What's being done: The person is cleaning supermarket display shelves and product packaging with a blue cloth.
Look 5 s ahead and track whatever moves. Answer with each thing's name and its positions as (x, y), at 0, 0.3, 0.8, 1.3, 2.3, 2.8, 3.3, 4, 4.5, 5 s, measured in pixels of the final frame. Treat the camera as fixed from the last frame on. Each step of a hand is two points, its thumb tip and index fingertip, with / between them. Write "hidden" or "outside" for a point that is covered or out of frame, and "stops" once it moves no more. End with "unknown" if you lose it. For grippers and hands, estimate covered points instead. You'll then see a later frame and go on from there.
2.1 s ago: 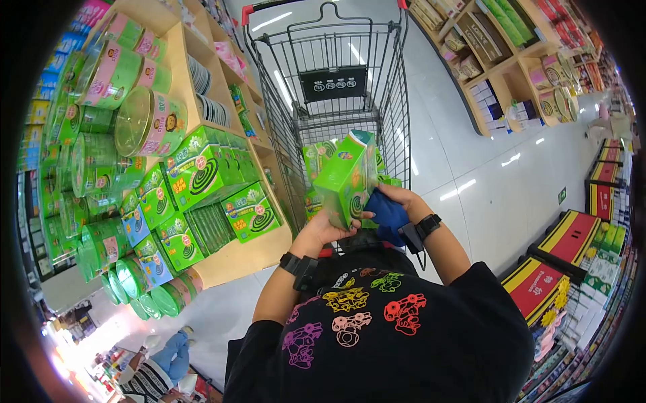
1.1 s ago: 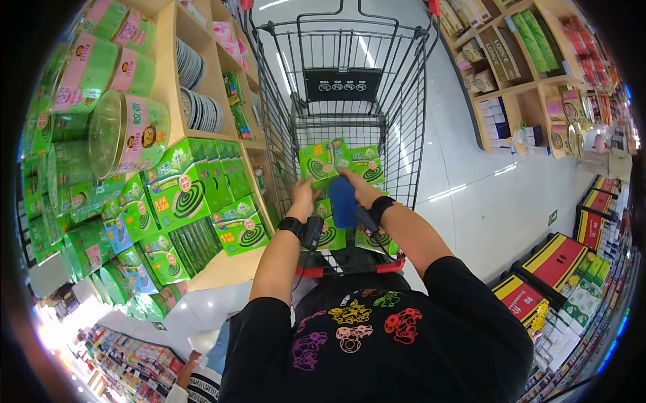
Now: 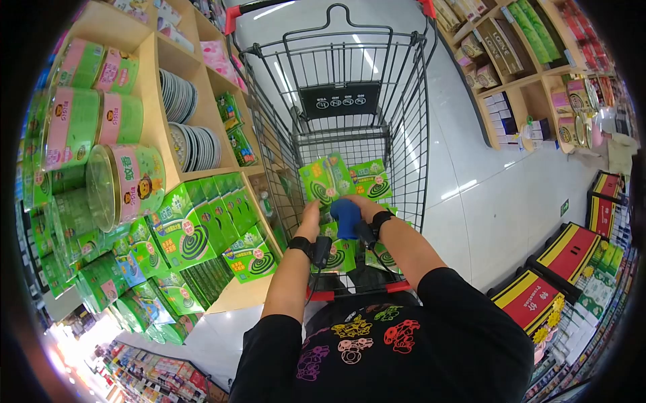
blue cloth: (346, 218) (347, 225) (324, 288) (406, 364) (231, 316) (219, 348) (227, 376) (174, 386) (177, 391) (170, 392)
green mosquito coil box: (326, 179) (322, 179) (310, 211) stops
green mosquito coil box: (177, 292) (177, 292) (177, 292) (177, 292) (177, 293) (176, 317) (176, 337) (166, 347) (164, 346) (179, 348)
left hand: (318, 197)/(317, 199) (323, 202)/(324, 203) (272, 299)/(280, 288) (188, 307)/(212, 306) (190, 324)/(202, 315) (185, 342)/(196, 325) (177, 355)/(170, 335) (179, 368)/(158, 358) (182, 371)/(161, 357) (191, 369)/(173, 355)
right hand: (341, 197)/(336, 206) (344, 200)/(341, 203) (317, 271)/(312, 258) (410, 356)/(409, 345) (192, 307)/(213, 297) (187, 334)/(191, 330) (200, 364)/(194, 351) (189, 385)/(168, 390) (186, 390)/(167, 392) (174, 389)/(155, 392)

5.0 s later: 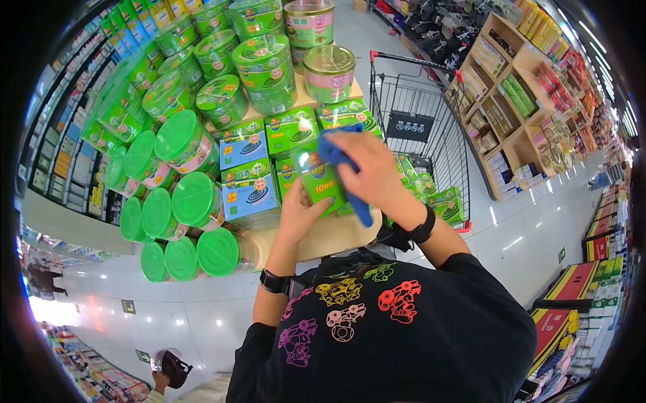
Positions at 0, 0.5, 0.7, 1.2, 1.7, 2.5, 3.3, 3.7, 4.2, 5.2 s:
blue cloth: (339, 161) (360, 174) (350, 193) (404, 166) (374, 196) (363, 179) (347, 213) (359, 168) (374, 160) (385, 158)
green mosquito coil box: (328, 173) (313, 158) (317, 149) (307, 142) (321, 148) (347, 197) (333, 186) (339, 190) (324, 179) (316, 173)
left hand: (330, 201)/(321, 173) (313, 190)/(303, 165) (310, 170)/(300, 152) (291, 170)/(307, 155) (325, 174)/(343, 160) (305, 184)/(344, 167) (284, 189)/(321, 167) (295, 190)/(334, 165) (279, 181)/(315, 158) (295, 169)/(325, 153)
right hand: (346, 162)/(334, 138) (361, 174)/(347, 152) (351, 191)/(335, 171) (412, 145)/(418, 122) (374, 178)/(367, 148) (359, 192)/(352, 154) (365, 228)/(345, 224) (373, 189)/(356, 168) (387, 181)/(374, 157) (392, 181)/(381, 166)

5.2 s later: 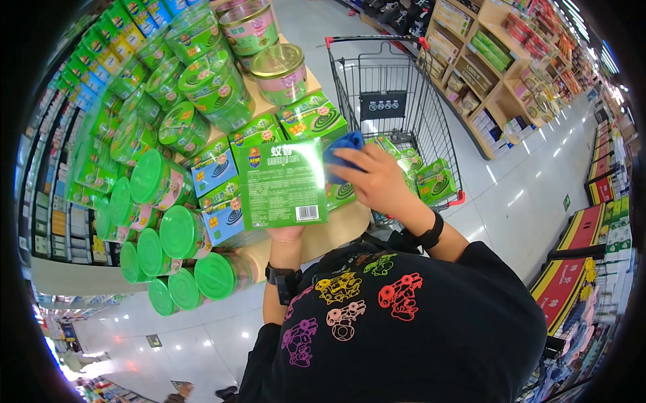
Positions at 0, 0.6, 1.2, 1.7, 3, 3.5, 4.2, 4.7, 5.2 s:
blue cloth: (341, 156) (321, 190) (376, 164) (408, 227) (416, 168) (412, 175) (419, 185) (336, 215) (332, 225)
green mosquito coil box: (283, 183) (294, 175) (314, 164) (369, 176) (383, 150) stops
left hand: (257, 186)/(283, 163) (253, 186)/(278, 156) (272, 165)/(303, 139) (339, 163)/(366, 152) (382, 159)/(374, 162) (386, 160)/(376, 164) (359, 181)/(364, 180) (269, 211)/(284, 219) (275, 210)/(288, 220)
right hand: (356, 179)/(339, 167) (340, 206)/(319, 205) (385, 183)/(372, 172) (394, 191)/(380, 196) (401, 145)/(402, 152) (401, 155)/(402, 152) (401, 165)/(398, 171) (300, 193)/(314, 194) (300, 196)/(317, 201)

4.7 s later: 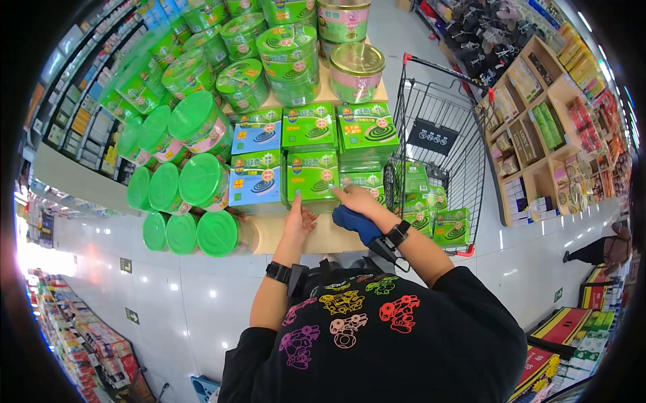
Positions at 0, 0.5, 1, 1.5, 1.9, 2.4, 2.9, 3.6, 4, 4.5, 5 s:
blue cloth: (356, 224) (349, 231) (352, 234) (389, 284) (433, 351) (458, 378) (475, 387) (490, 379) (482, 376) (465, 391) (459, 402)
green mosquito coil box: (313, 177) (313, 178) (316, 181) (362, 215) (441, 287) (452, 329) (471, 349) (470, 367) (469, 374) (461, 370) (470, 364)
left hand: (296, 194)/(306, 207) (302, 196)/(309, 209) (303, 201)/(314, 207) (340, 232)/(346, 222) (421, 300)/(426, 278) (460, 313)/(462, 313) (478, 337)/(484, 328) (484, 375)/(497, 341) (478, 386)/(499, 347) (470, 387)/(494, 344) (477, 381)/(499, 342)
right hand: (332, 190)/(344, 196) (331, 193)/(344, 203) (338, 199)/(343, 210) (381, 253)/(379, 254) (441, 330)/(444, 321) (443, 363)/(454, 360) (451, 381)/(464, 377) (483, 382)/(498, 375) (479, 379)/(493, 369) (458, 396)/(465, 392) outside

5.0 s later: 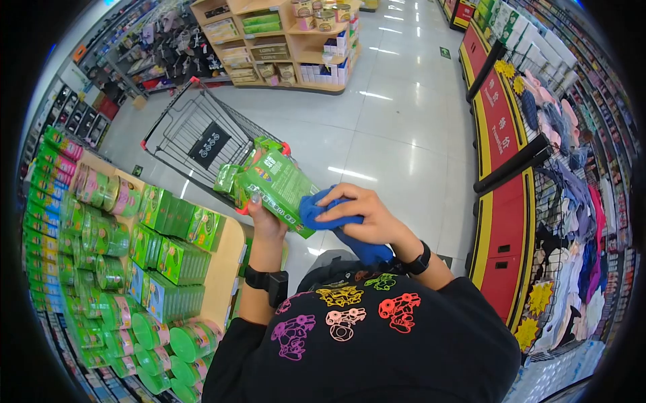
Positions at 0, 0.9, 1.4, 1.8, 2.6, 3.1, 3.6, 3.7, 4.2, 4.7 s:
blue cloth: (333, 215) (307, 190) (346, 213) (358, 229) (298, 212) (284, 212) (310, 204) (314, 204) (290, 157) (256, 160)
green mosquito coil box: (283, 191) (294, 200) (286, 195) (313, 193) (279, 217) (262, 218) (259, 202) (261, 196) (261, 166) (246, 187)
left hand: (255, 195)/(263, 154) (273, 190)/(266, 169) (245, 188)/(268, 173) (274, 182)/(279, 169) (263, 237)/(282, 200) (237, 236)/(261, 207) (220, 212)/(247, 187) (220, 205)/(248, 182) (227, 171)/(235, 163) (234, 187)/(234, 195)
right hand: (349, 225)/(324, 221) (323, 202)/(299, 195) (329, 183)/(320, 180) (330, 192)/(329, 177) (302, 203)/(286, 181) (287, 200)/(273, 181) (303, 179)/(291, 175) (302, 173)/(293, 176) (265, 151)/(265, 158) (236, 166)/(245, 167)

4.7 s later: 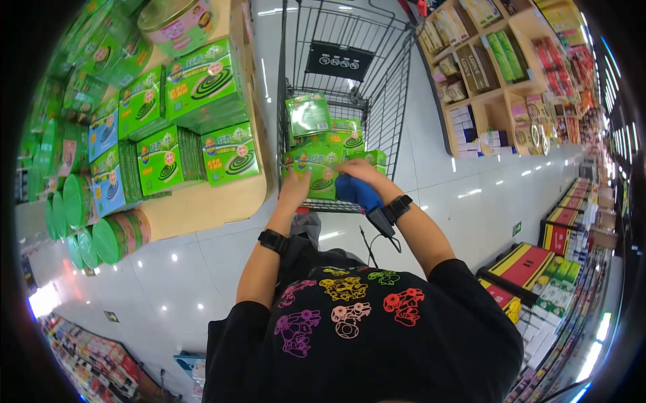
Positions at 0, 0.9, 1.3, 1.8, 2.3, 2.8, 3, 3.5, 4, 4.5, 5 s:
blue cloth: (357, 193) (342, 219) (300, 266) (210, 263) (157, 222) (149, 232) (146, 239) (126, 284) (68, 283) (64, 257) (56, 255)
blue and green mosquito coil box: (108, 181) (108, 181) (108, 181) (108, 181) (108, 185) (111, 189) (109, 196) (86, 230) (76, 225) (73, 218) (71, 232)
left hand: (307, 171)/(296, 168) (316, 200)/(301, 181) (229, 242)/(224, 230) (137, 252)/(132, 242) (115, 219)/(104, 210) (106, 241)/(102, 225) (103, 244)/(102, 230) (85, 243)/(88, 222) (74, 239)/(74, 220) (67, 231)/(71, 218) (66, 245)/(68, 229)
right hand: (336, 167)/(340, 174) (325, 193)/(333, 186) (282, 238)/(289, 230) (175, 239)/(183, 234) (124, 195)/(149, 195) (123, 197)/(140, 206) (127, 204)/(134, 213) (107, 253)/(112, 248) (72, 281)/(50, 258) (78, 265)/(53, 254) (72, 269)/(49, 259)

